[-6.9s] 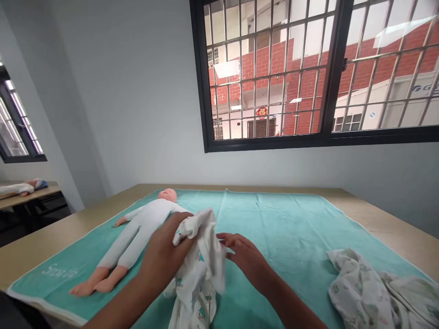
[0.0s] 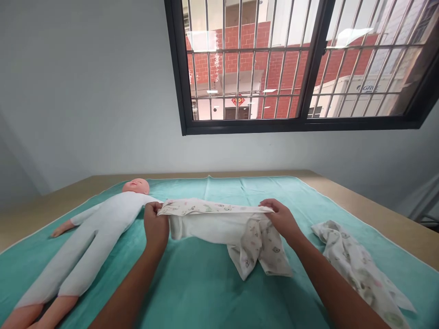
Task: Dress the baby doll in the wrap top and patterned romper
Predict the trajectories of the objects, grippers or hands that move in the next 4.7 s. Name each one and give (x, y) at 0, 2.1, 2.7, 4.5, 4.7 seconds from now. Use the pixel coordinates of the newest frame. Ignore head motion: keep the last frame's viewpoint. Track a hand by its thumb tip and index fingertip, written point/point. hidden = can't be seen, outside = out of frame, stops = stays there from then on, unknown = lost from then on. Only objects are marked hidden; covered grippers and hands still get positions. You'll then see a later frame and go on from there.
white wrap top with pale print: (223, 227) (223, 232) (229, 230) (228, 235) (229, 235)
left hand: (169, 204)/(163, 206) (170, 206)/(180, 210) (194, 220)/(193, 208) (188, 221)/(188, 226) unknown

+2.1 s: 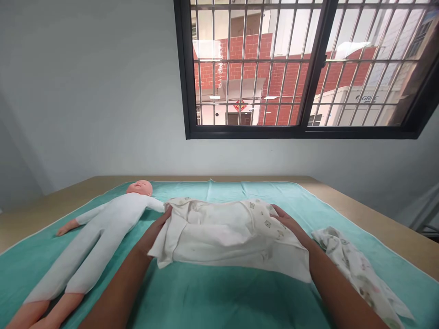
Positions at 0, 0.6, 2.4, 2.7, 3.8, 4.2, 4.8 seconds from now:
white wrap top with pale print: (226, 235) (231, 234) (230, 238) (231, 238) (232, 239) (221, 243) (227, 241)
left hand: (175, 207)/(185, 212) (197, 222)/(196, 211) (192, 223)/(191, 228) unknown

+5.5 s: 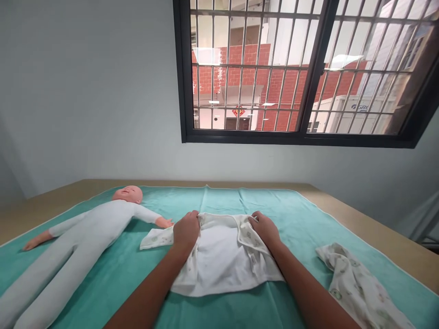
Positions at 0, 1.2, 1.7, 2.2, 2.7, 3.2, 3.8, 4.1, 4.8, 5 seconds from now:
white wrap top with pale print: (223, 254) (227, 246) (224, 250) (222, 253) (221, 253) (229, 252) (228, 255) (232, 252) (226, 263) (225, 263)
left hand: (196, 218)/(198, 218) (222, 290)/(223, 287) (221, 273)/(217, 279) (186, 240)/(188, 240) (171, 230)/(173, 227) (156, 230)/(157, 231) (178, 247)/(175, 245) (177, 276)/(181, 258) (174, 271)/(168, 290) (177, 263)/(167, 283)
right hand: (251, 218)/(252, 220) (261, 280)/(261, 289) (261, 285)/(273, 294) (258, 279)/(273, 291) (257, 267)/(261, 276) (200, 248)/(194, 239) (201, 242)/(196, 233) (199, 243)/(197, 236) (203, 246)/(209, 227) (203, 246)/(205, 230)

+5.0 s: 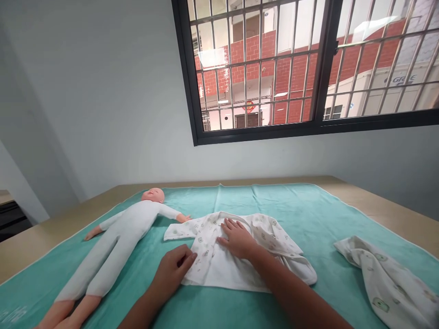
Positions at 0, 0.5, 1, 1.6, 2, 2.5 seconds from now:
left hand: (194, 251)/(188, 268) (209, 277)/(205, 271) (187, 242)/(184, 251) (183, 241)/(180, 251) (182, 259)/(194, 246) (194, 248)/(200, 242)
right hand: (218, 239)/(220, 225) (222, 228)/(215, 222) (214, 218)/(208, 212) (211, 216)/(205, 210) (212, 219)/(207, 213) (250, 222)/(250, 223)

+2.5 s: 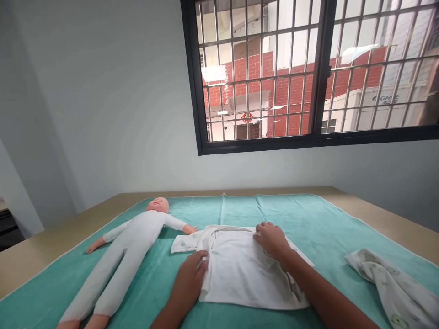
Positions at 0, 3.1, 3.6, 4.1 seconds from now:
baby doll with white cloth body: (139, 236) (253, 245) (247, 246) (247, 244)
white wrap top with pale print: (244, 267) (216, 265) stops
left hand: (204, 261)/(209, 254) (248, 257)/(242, 242) (210, 227)/(212, 235) (199, 233)/(202, 239)
right hand: (258, 233)/(258, 234) (277, 229)/(255, 235) unknown

